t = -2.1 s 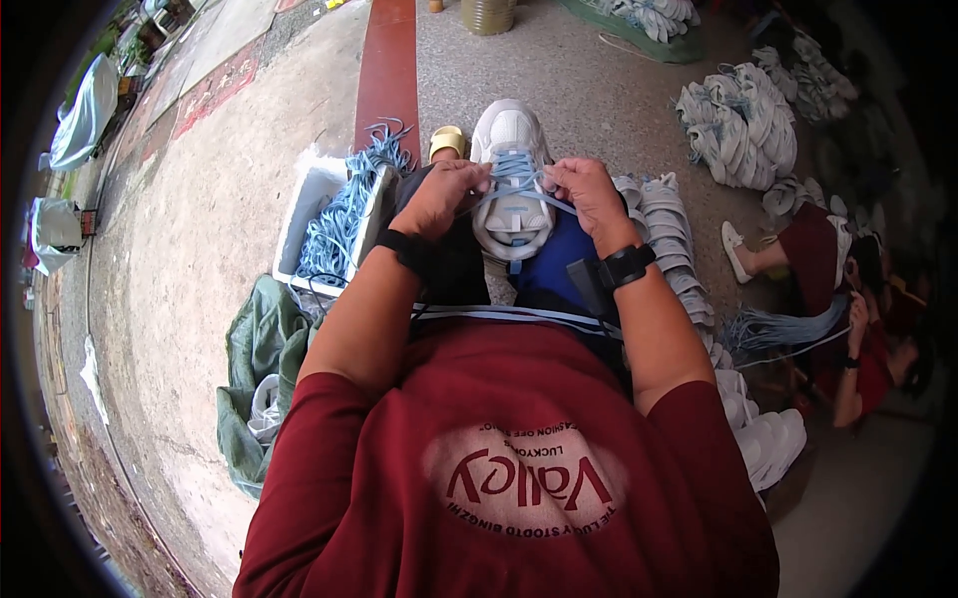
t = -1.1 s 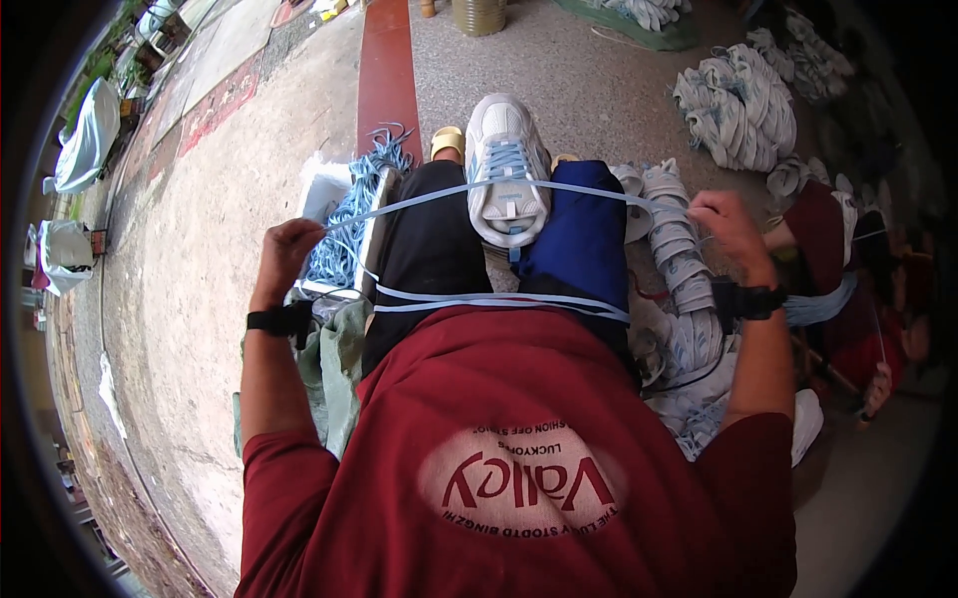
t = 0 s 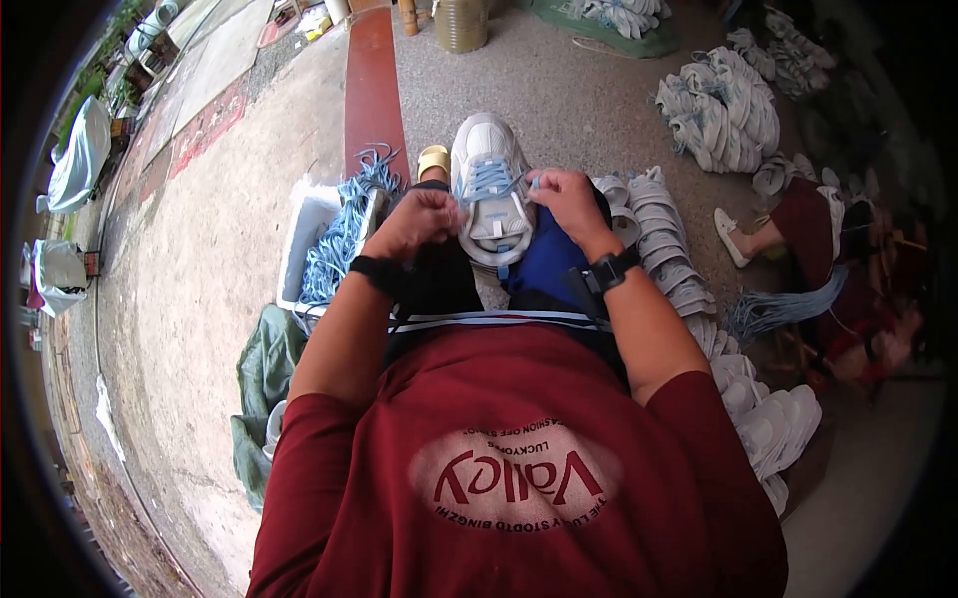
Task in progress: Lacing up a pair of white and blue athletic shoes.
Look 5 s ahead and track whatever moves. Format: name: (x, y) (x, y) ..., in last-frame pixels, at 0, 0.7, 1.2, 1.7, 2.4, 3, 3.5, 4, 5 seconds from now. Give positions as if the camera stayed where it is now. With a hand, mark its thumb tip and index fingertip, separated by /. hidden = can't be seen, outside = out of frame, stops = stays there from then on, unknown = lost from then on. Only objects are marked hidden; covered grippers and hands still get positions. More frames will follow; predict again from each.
white and blue shoe upper: (493, 190) (494, 191) (490, 190) (483, 183) (490, 179) (501, 175) (508, 178) stops
light blue shoelace: (491, 181) (493, 178) (496, 179) (495, 177) (497, 175) (494, 175) (486, 186) (408, 235) (493, 187)
left hand: (461, 213)/(460, 219) (463, 192)/(458, 203) (464, 200)/(456, 210) (471, 199)/(465, 204) (467, 211)/(469, 210) (510, 205)/(503, 205) (341, 283)/(339, 286) (358, 267)/(354, 264) (542, 261)/(677, 307)
right hand: (534, 196)/(542, 201) (521, 197)/(530, 198) (529, 200)/(528, 197) (499, 208)/(503, 211) (481, 212)/(483, 210) (565, 217)/(565, 228) (625, 216)/(626, 223) (492, 287)/(473, 286) (531, 429)/(499, 409)

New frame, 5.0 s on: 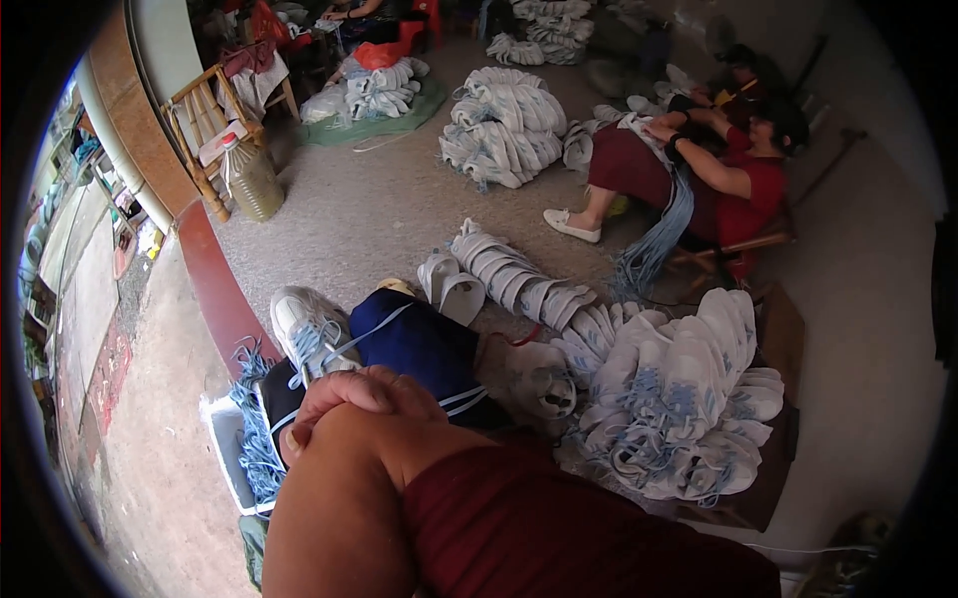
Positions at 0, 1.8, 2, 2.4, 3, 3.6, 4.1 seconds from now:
left hand: (278, 423)/(379, 400) (285, 447)/(387, 408) (275, 452)/(381, 413) (335, 423)/(333, 425) (342, 404)/(315, 386) (309, 417)/(308, 420) (255, 460)/(256, 460)
right hand: (318, 527)/(305, 521) (336, 417)/(332, 410) (335, 426)/(331, 420) (367, 388)/(366, 383) (371, 344)/(375, 339) (419, 325)/(420, 322) (461, 293)/(461, 292)

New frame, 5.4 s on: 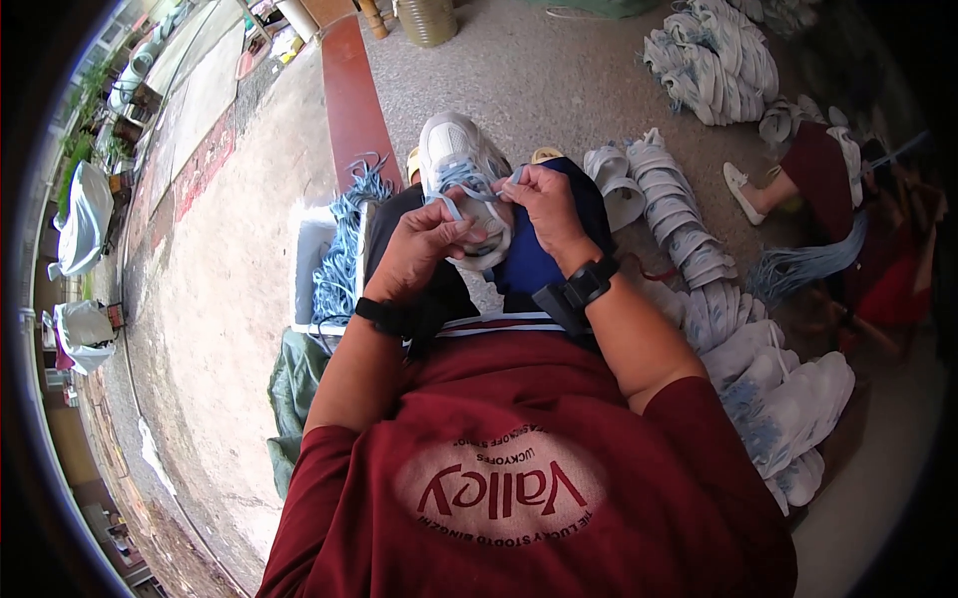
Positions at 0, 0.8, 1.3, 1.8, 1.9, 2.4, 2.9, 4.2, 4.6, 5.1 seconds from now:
white and blue shoe upper: (465, 187) (462, 188) (463, 176) (466, 184) (467, 188) (462, 182) (466, 181) (466, 186) (509, 174) (477, 178)
light blue shoelace: (463, 181) (458, 185) (460, 180) (463, 188) (461, 188) (461, 187) (469, 183) (465, 188) (507, 150) (474, 178)
white and blue shoe upper: hidden hidden hidden hidden hidden hidden hidden hidden (442, 192) (473, 197)
left hand: (464, 220)/(470, 219) (463, 217)/(472, 213) (486, 208)/(480, 209) (469, 233)/(465, 237) (441, 265)/(440, 268) (428, 218)/(428, 219) (447, 209)/(444, 210) (416, 197)/(415, 197) (378, 204)/(379, 199) (424, 203)/(427, 204)
right hand: (502, 187)/(512, 196) (490, 194)/(501, 197) (499, 201)/(501, 204) (509, 204)/(513, 205) (508, 209)/(513, 208) (468, 226)/(465, 217) (473, 227)/(462, 212) (495, 264)/(488, 253) (507, 203)/(510, 190) (497, 250)/(491, 235)

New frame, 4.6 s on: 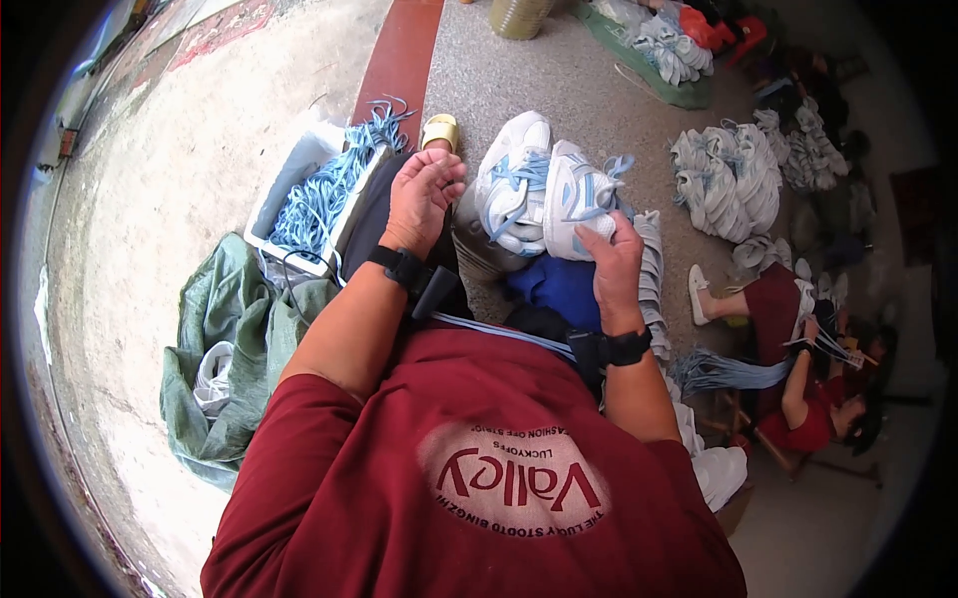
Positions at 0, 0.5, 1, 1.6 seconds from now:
white and blue shoe upper: (581, 202) (530, 183) (624, 191) (747, 243)
light blue shoelace: (602, 185) (537, 184) (672, 197) hidden
white and blue shoe upper: (513, 182) (522, 199) (617, 174) (746, 193)
left hand: (445, 159)/(447, 154) (484, 181)/(486, 184) (508, 201)/(512, 194) (517, 232)/(538, 209)
right hand: (580, 227)/(583, 217) (522, 257)/(525, 241) (632, 248)/(644, 212) (748, 265)/(761, 247)

